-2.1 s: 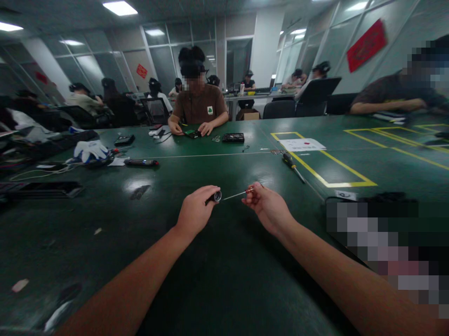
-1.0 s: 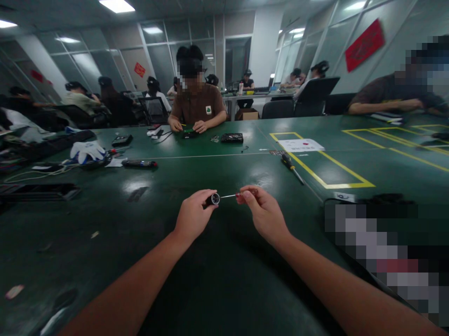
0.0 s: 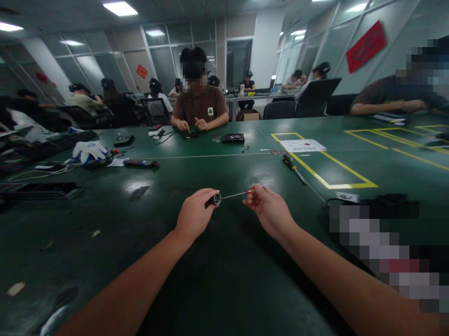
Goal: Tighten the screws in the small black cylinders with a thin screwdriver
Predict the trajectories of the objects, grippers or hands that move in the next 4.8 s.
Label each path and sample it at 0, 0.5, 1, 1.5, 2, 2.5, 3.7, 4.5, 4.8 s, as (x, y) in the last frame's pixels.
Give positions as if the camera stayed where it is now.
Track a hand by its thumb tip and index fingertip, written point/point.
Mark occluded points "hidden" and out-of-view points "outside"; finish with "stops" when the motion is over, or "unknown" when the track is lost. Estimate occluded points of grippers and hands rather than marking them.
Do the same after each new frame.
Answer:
right hand: (254, 181)/(251, 188) (246, 188)/(243, 189) (243, 189)/(241, 189) (255, 181)/(252, 188) (246, 186)/(243, 188) (245, 188)/(237, 197) (242, 190)/(239, 192) stops

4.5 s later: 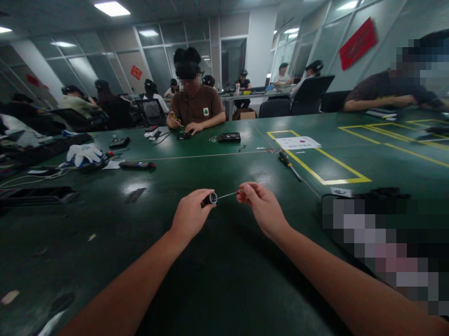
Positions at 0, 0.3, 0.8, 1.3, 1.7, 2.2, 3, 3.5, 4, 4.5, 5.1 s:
thin screwdriver with red and clear handle: (237, 191) (236, 192) (237, 196) (246, 188) (237, 191) (236, 194) (236, 196) (233, 196) (232, 197) (245, 190) (236, 194)
left hand: (213, 203)/(216, 191) (214, 205)/(216, 190) (216, 206)/(217, 191) (214, 205)/(218, 193) (214, 205)/(215, 191) (215, 208)/(218, 196) (220, 216)/(216, 208) (214, 209)/(217, 203) (214, 211)/(217, 207) (217, 208)/(218, 192) (216, 210)/(218, 193)
right hand: (243, 185)/(239, 187) (241, 187)/(237, 188) (241, 189)/(237, 189) (253, 177)/(252, 185) (243, 184)/(240, 186) (240, 188)/(236, 191) (240, 187)/(234, 192) (237, 190)/(234, 191) (236, 191)/(233, 192) (253, 177)/(251, 186) (241, 187)/(238, 189)

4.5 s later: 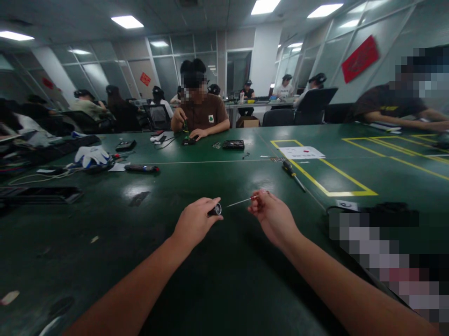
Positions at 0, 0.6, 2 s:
thin screwdriver with red and clear handle: (249, 199) (241, 203) (250, 194)
right hand: (258, 186)/(255, 194) (246, 195)/(242, 198) (256, 191)/(252, 189)

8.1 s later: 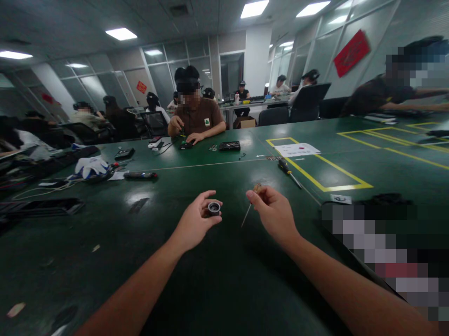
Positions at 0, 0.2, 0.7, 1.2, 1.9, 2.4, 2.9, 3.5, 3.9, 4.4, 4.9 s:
thin screwdriver with red and clear handle: (250, 204) (247, 207) (240, 208) (236, 211) stops
left hand: (221, 218)/(216, 193) (222, 225)/(223, 209) (219, 220)/(222, 204) stops
right hand: (247, 192)/(251, 200) (251, 196)/(247, 200) (242, 206)/(239, 203) (239, 210)/(235, 206) stops

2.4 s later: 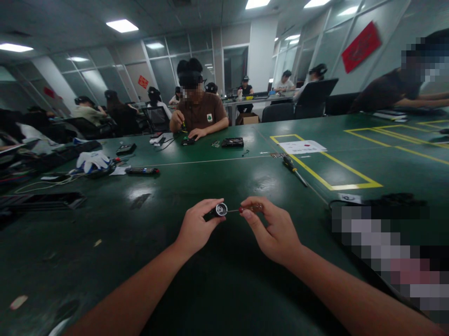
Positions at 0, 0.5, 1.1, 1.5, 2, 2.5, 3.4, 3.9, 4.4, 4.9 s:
right hand: (245, 210)/(241, 206) (245, 212)/(241, 206) (246, 208)/(242, 204) (244, 211)/(239, 204) (244, 211)/(240, 204) (246, 210)/(242, 204) (246, 210)/(242, 203) (240, 212)/(236, 207) (244, 202)/(244, 201) (252, 190)/(245, 197)

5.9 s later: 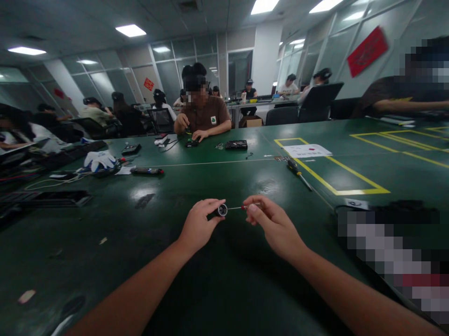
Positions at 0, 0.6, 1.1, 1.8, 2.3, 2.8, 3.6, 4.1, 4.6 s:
right hand: (249, 203)/(243, 206) (257, 192)/(255, 200) (255, 193)/(251, 197) (250, 200)/(248, 201) (257, 193)/(253, 198) (249, 198)/(247, 198) (253, 196)/(250, 204) (253, 194)/(249, 199) (252, 196)/(247, 199)

